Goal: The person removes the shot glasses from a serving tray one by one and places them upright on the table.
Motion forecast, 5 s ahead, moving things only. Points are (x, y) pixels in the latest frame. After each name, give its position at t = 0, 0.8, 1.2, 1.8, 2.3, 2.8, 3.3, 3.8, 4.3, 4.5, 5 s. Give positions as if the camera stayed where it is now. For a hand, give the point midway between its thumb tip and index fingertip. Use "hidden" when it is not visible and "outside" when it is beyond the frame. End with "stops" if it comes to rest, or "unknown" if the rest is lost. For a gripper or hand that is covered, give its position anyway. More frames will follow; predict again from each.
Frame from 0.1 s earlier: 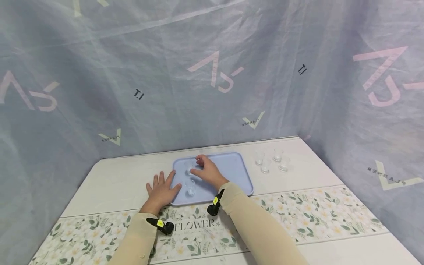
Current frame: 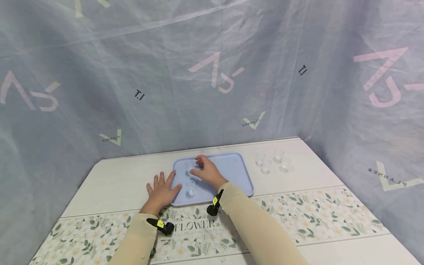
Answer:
clear shot glass: (189, 170) (192, 168) (205, 169) (235, 173) (259, 175) (279, 177) (291, 175) stops
right hand: (192, 165) (191, 167) (203, 168) (232, 171) (258, 172) (279, 174) (289, 173) (291, 173) (291, 171) (292, 168) (281, 159)

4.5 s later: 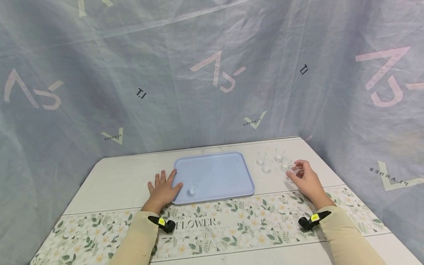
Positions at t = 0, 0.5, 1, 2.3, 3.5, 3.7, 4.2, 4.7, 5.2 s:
right hand: (293, 167) (283, 158) (255, 156) (231, 161) (222, 173) (222, 173) (225, 169) (229, 164) (232, 163)

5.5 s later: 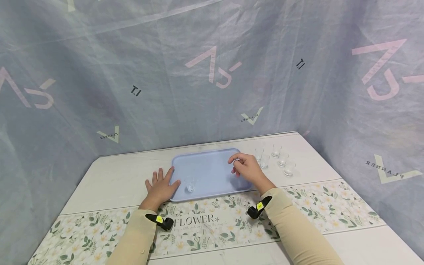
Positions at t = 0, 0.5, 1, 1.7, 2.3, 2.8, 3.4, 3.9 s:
clear shot glass: (189, 185) (189, 185) (189, 185) (189, 185) (189, 185) (190, 185) (205, 180) (241, 174)
right hand: (233, 162) (235, 160) (234, 159) (205, 167) (190, 176) (186, 183) (202, 178) (236, 171)

